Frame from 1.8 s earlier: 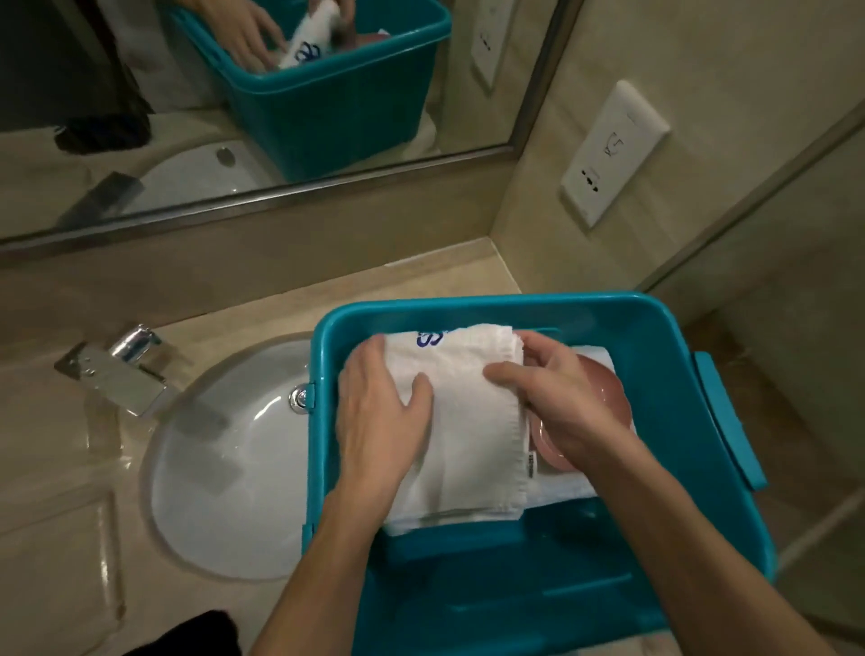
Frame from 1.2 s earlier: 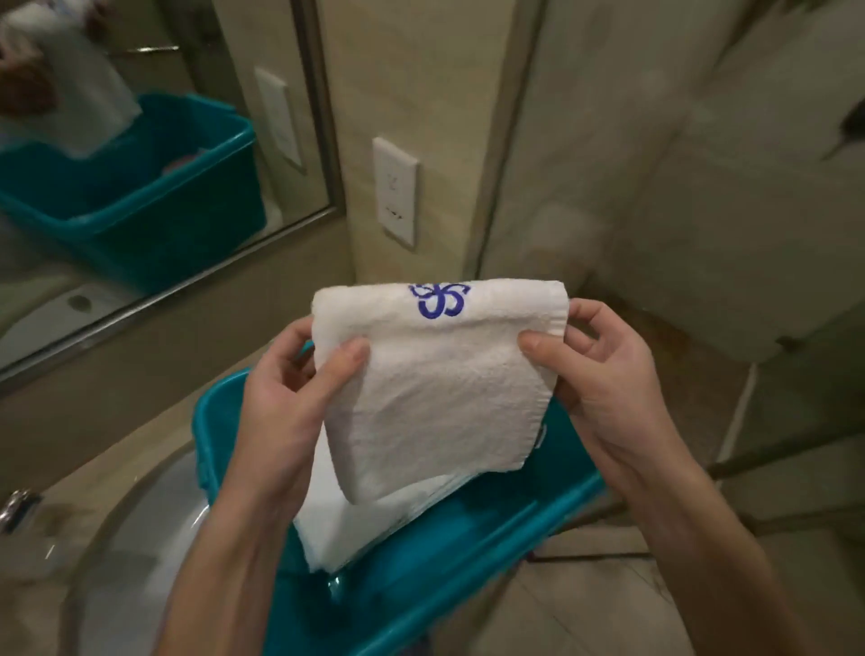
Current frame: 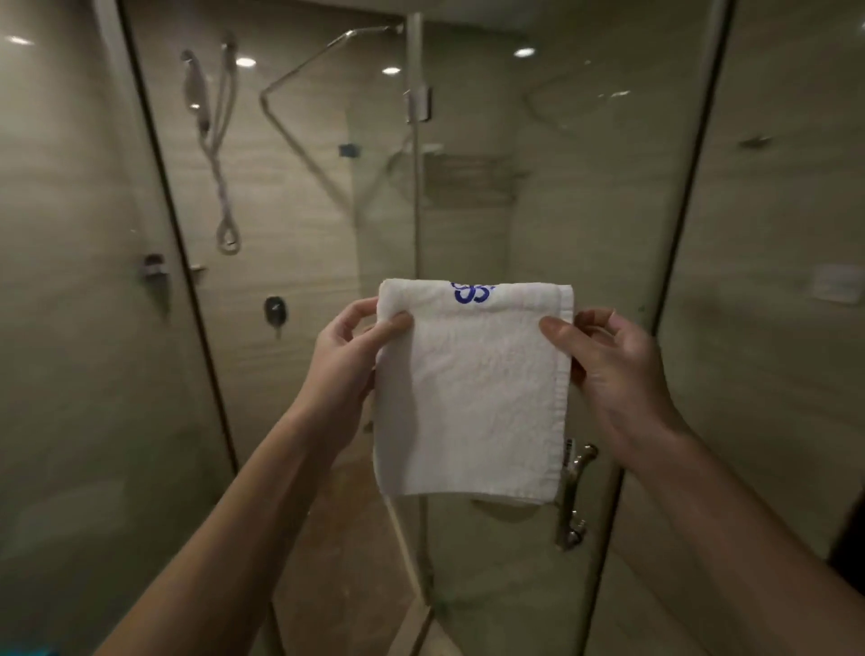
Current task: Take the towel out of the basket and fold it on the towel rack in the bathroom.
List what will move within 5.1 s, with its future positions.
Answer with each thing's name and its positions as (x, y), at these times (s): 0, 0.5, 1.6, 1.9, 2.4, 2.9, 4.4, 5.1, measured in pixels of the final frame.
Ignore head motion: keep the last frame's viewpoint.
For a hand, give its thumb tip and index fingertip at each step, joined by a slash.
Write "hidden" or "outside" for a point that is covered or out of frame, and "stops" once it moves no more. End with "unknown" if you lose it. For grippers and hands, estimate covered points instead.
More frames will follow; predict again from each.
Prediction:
small white towel with blue logo: (472, 390) (745, 255) (842, 194) (769, 182) (708, 161) (653, 157) (455, 178) (431, 153)
left hand: (408, 319)/(404, 309) (683, 139)/(667, 133) (807, 140)/(799, 137) (739, 143)/(717, 141) (692, 126)/(684, 121) (642, 128)/(639, 121) (446, 155)/(443, 148) (423, 153)/(416, 130)
right hand: (539, 323)/(564, 321) outside outside (826, 148)/(836, 126) (755, 132)/(760, 119) (686, 126)/(686, 118) (471, 169)/(472, 149) (448, 147)/(450, 126)

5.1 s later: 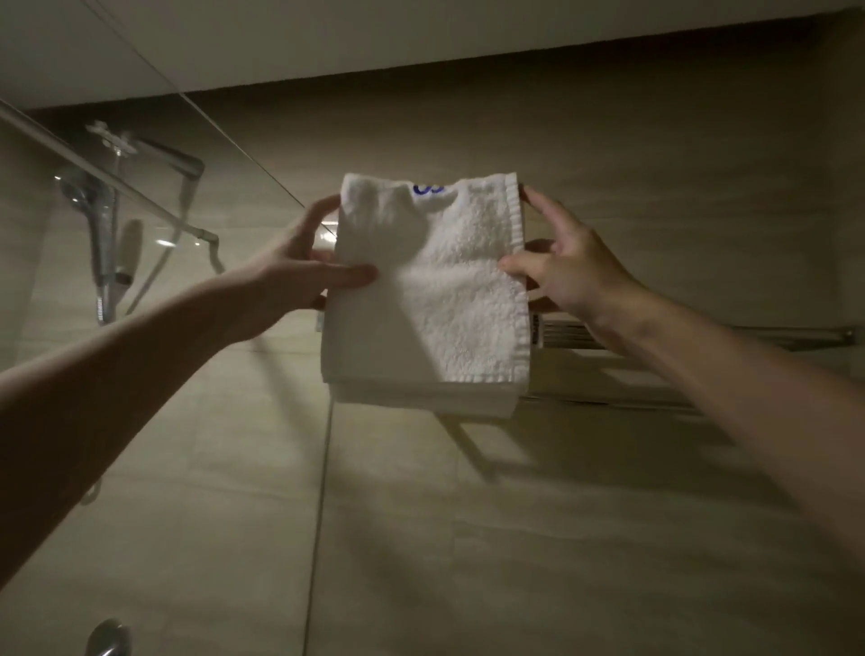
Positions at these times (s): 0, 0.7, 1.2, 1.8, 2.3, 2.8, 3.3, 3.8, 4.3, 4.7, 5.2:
small white towel with blue logo: (427, 291) (454, 211) (464, 269) (453, 286) (474, 300) hidden hidden hidden hidden hidden hidden
left hand: (371, 284)/(362, 206) (411, 210)/(400, 160) (430, 265)/(421, 236) (442, 269)/(432, 281) (481, 323)/(460, 291) outside unknown
right hand: (505, 262)/(517, 185) (497, 184)/(503, 126) (503, 247)/(513, 211) (488, 276)/(493, 285) (500, 333)/(495, 289) outside unknown

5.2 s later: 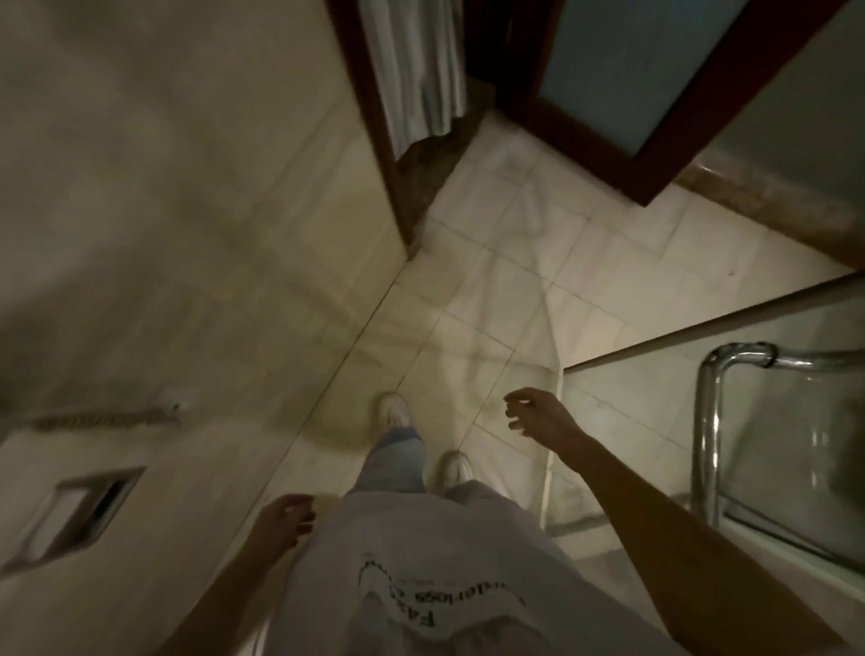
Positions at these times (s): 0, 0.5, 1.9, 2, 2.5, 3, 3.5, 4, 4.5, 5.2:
left hand: (306, 509)/(312, 508) (378, 234)/(382, 241) (673, 77)/(667, 83) (729, 73)/(721, 81) outside outside outside outside outside outside
right hand: (511, 408)/(505, 407) (558, 372)/(553, 368) (774, 240)/(761, 246) (765, 251)/(750, 259) (810, 278)/(796, 285) outside outside outside outside outside

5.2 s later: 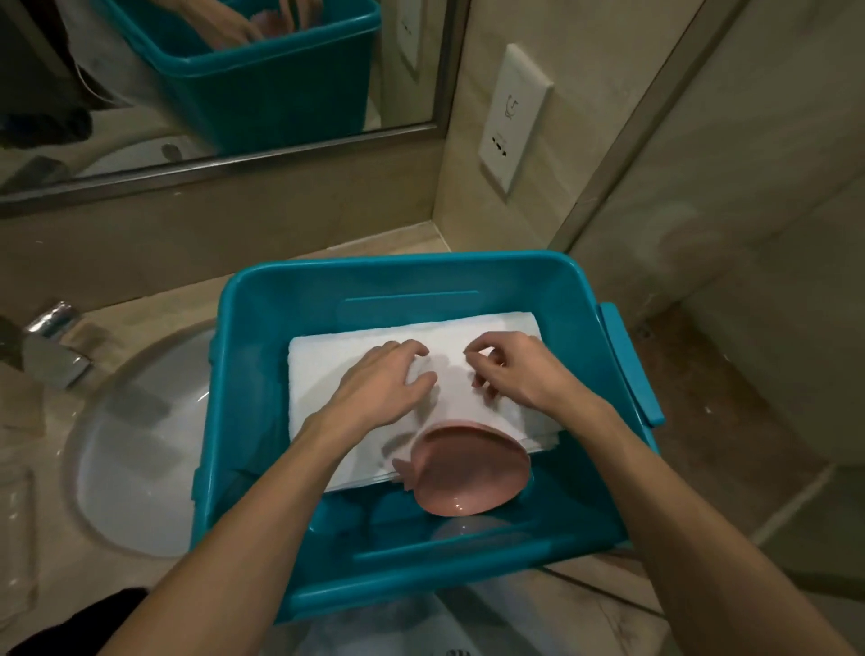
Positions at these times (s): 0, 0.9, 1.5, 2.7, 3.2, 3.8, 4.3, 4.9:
large white folded towel: (435, 392) (435, 392) (435, 392) (431, 411) (438, 411) (439, 385) (467, 383) (453, 375)
left hand: (433, 372)/(424, 350) (375, 355)/(358, 334) (372, 358)/(367, 343) (467, 373)/(483, 332) (499, 377)/(504, 305) (357, 372)/(318, 358) (364, 387)/(351, 392) (331, 355)/(327, 361)
right hand: (471, 357)/(465, 365) (450, 358)/(456, 334) (463, 362)/(500, 342) (521, 337)/(499, 343) (511, 311)/(483, 337) (517, 342)/(512, 332) (538, 325)/(552, 326) (550, 344)/(554, 328)

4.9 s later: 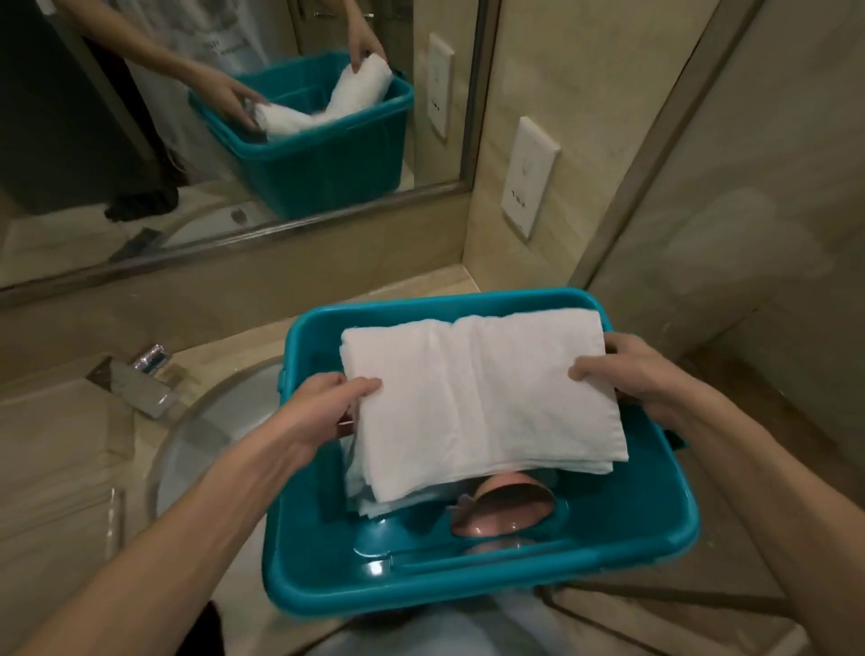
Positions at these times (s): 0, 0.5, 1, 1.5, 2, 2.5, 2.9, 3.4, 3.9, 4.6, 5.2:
large white folded towel: (482, 402) (476, 336) (561, 456) (505, 455) hidden hidden hidden hidden hidden hidden hidden
left hand: (377, 385)/(373, 391) (286, 318)/(282, 281) (129, 445)/(173, 279) (86, 232)/(167, 204) (589, 452)/(656, 381) unknown
right hand: (569, 373)/(573, 359) (628, 335)/(634, 276) (794, 407)/(833, 294) outside unknown

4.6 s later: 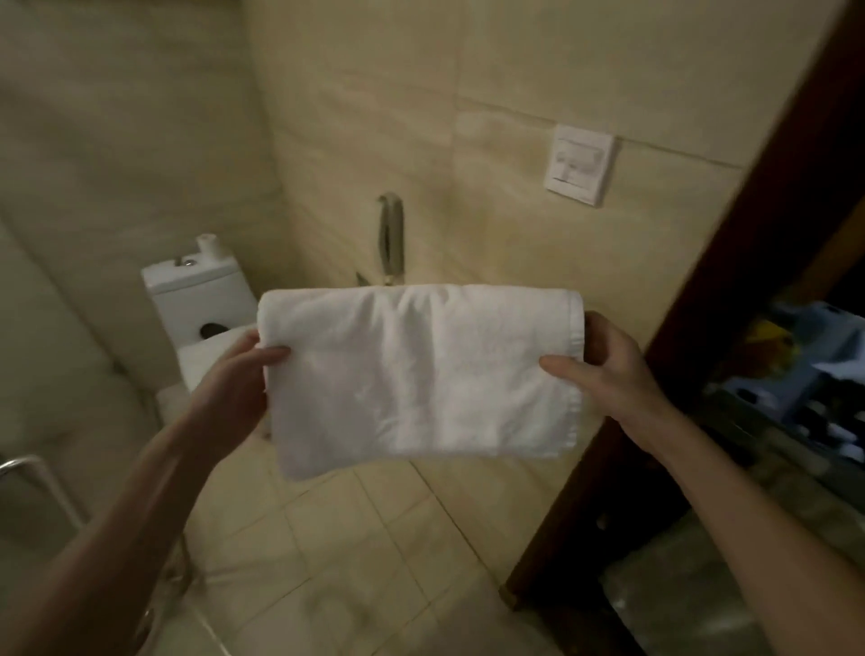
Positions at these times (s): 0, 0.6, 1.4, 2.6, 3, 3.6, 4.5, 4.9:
large white folded towel: (422, 376) (237, 247) (152, 82) outside outside outside outside outside
left hand: (290, 351)/(300, 328) (117, 256)/(121, 245) (43, 63)/(39, 54) outside outside outside outside outside
right hand: (541, 357)/(552, 325) (319, 217)/(312, 189) (218, 68)/(211, 50) outside outside outside outside outside

